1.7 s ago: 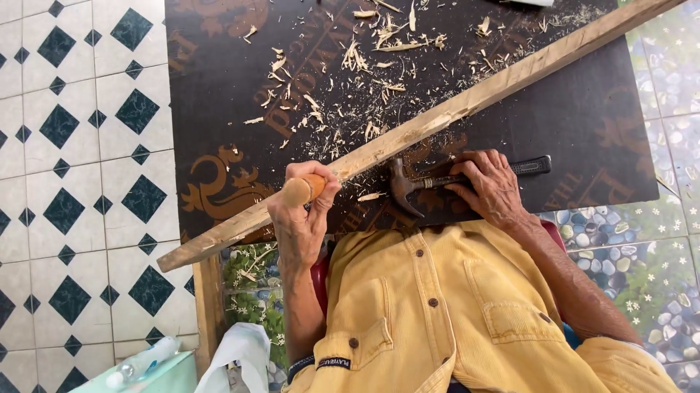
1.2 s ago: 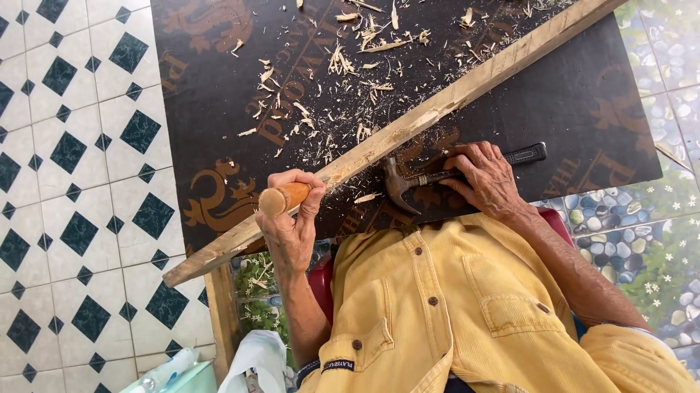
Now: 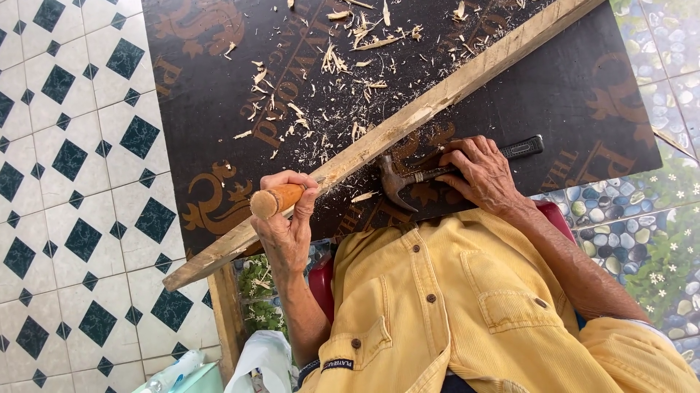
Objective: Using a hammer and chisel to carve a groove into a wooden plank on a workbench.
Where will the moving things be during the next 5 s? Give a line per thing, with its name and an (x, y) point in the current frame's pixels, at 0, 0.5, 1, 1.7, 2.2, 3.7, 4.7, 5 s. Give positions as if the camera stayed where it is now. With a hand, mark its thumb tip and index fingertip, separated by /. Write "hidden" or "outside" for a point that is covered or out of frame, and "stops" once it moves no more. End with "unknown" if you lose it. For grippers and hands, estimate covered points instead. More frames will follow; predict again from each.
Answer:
chisel with orange wooden handle: (284, 196) (286, 196) (284, 197) (284, 197) (284, 195) (287, 187) (311, 165) (309, 162)
claw hammer with black grip: (442, 171) (442, 171) (442, 171) (442, 171) (442, 171) (451, 185) (373, 179) (383, 172)
left hand: (312, 184)/(306, 184) (314, 185)/(306, 183) (312, 185)/(305, 184) (313, 185)/(306, 184) (312, 184)/(305, 183) (310, 180)/(303, 177) (320, 186)/(300, 162) (323, 180)/(311, 175)
right hand: (437, 175)/(444, 162) (437, 175)/(444, 162) (437, 175)/(444, 162) (436, 175)/(444, 162) (437, 176)/(443, 162) (441, 194)/(446, 179) (377, 178)/(355, 168) (388, 183)/(361, 149)

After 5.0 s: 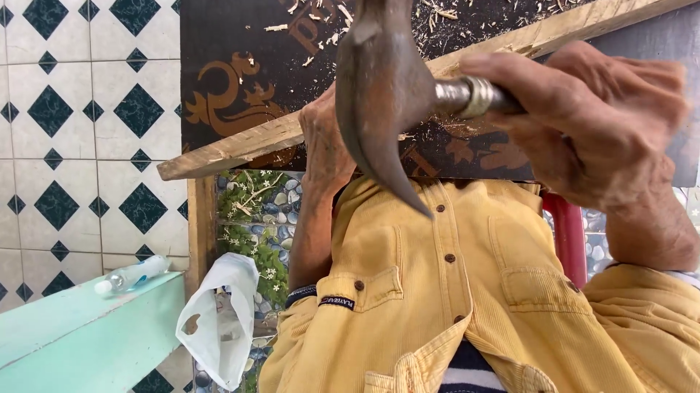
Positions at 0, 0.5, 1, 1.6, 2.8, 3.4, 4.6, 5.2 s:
chisel with orange wooden handle: (372, 78) (366, 72) (361, 66) (353, 67) (343, 90) (352, 93) (352, 52) (334, 58)
claw hammer with black grip: (498, 98) (481, 81) (490, 24) (500, 49) (477, 81) (477, 81) (491, 36) (464, 73)
left hand: (383, 103)/(365, 95) (381, 101)/(364, 85) (386, 82)/(355, 41) (378, 83)/(371, 70) (370, 95)/(360, 83) (376, 100)/(372, 98) (377, 70)/(364, 48) (339, 42)/(343, 43)
right hand: (501, 112)/(478, 64) (483, 87)/(461, 52) (490, 45)/(479, 17) (490, 62)/(488, 32) (479, 91)/(475, 56) (477, 93)/(474, 56) (491, 50)/(482, 26) (458, 81)/(458, 44)

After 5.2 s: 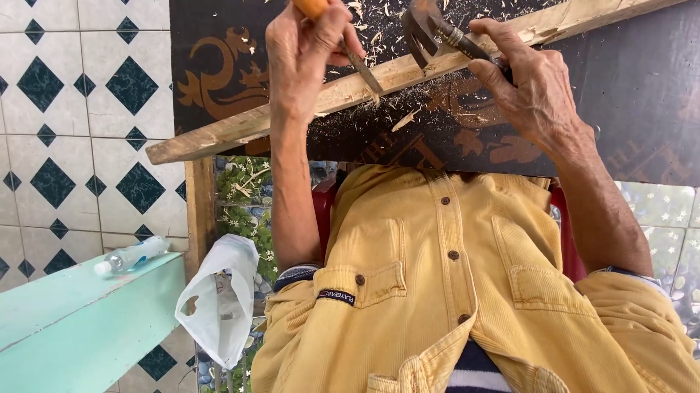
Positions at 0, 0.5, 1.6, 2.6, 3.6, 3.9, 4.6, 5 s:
chisel with orange wooden handle: (337, 36) (327, 60) (356, 89) (353, 62) (338, 38) (315, 35) (333, 98) (343, 85)
claw hammer with black grip: (481, 55) (485, 55) (483, 57) (551, 8) (466, 41) (464, 48) (471, 55) (469, 51)
left hand: (343, 17)/(348, 18) (362, 68)/(359, 63) (388, 88)/(377, 86) (382, 79)/(372, 61) (365, 51)/(361, 44) (326, 30)/(332, 30) (363, 99)/(360, 82) (376, 85)/(372, 79)
right hand: (474, 63)/(476, 21) (475, 64)/(480, 18) (474, 67)/(477, 22) (547, 41)/outside (460, 51)/(467, 15) (455, 56)/(460, 29) (457, 61)/(463, 22) (457, 62)/(468, 19)

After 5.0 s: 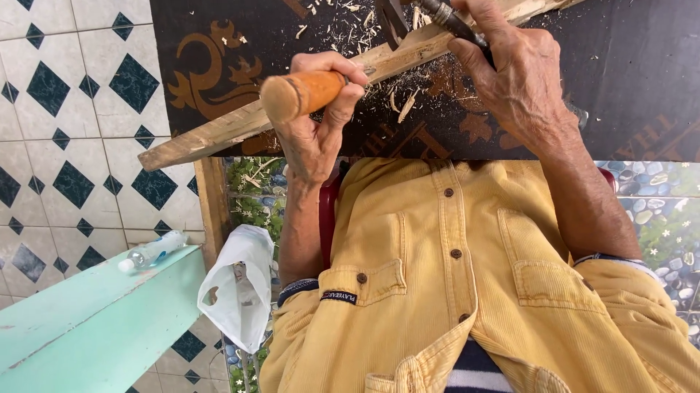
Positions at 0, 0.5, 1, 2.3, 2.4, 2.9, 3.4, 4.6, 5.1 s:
chisel with orange wooden handle: (319, 88) (333, 105) (336, 55) (330, 31) (334, 40) (460, 114) (481, 104) outside outside
claw hammer with black grip: (465, 31) (463, 33) (576, 18) (556, 96) (560, 93) stops
long wooden plank: (407, 52) (407, 52) (407, 52) (407, 52) (407, 52) (407, 52) (407, 52) (512, 5) outside
left hand: (355, 87)/(351, 78) (359, 95)/(351, 87) (368, 68)/(354, 46) (358, 51)/(353, 45) (361, 56)/(356, 48) (460, 97)/(458, 77) (460, 117)/(439, 65) (372, 95)/(338, 44) (352, 68)/outside
right hand: (452, 43)/outside (452, 46)/outside (542, 31)/(538, 17) (540, 100)/(546, 85) (544, 97)/(553, 81) (510, 147)/(526, 83) (493, 118)/(498, 97) outside outside

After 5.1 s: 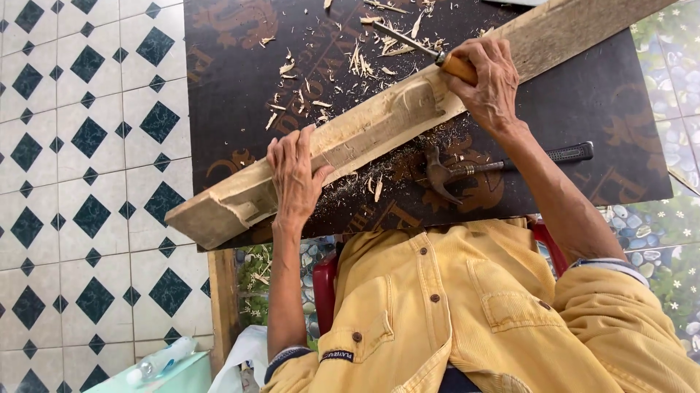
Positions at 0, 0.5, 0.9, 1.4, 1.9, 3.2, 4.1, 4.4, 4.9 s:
chisel with orange wooden handle: (435, 57) (418, 51) (417, 55) stops
left hand: (334, 169)/(310, 128) (335, 161)/(316, 138) (312, 136)/(296, 129) (291, 128)/(289, 136) (292, 126)/(289, 139) (293, 123)/(289, 128) (577, 258)/(611, 263) (590, 288)/(624, 288) (408, 182)/(405, 146)
right hand: (445, 73)/(455, 56) (428, 69)/(437, 57) stops

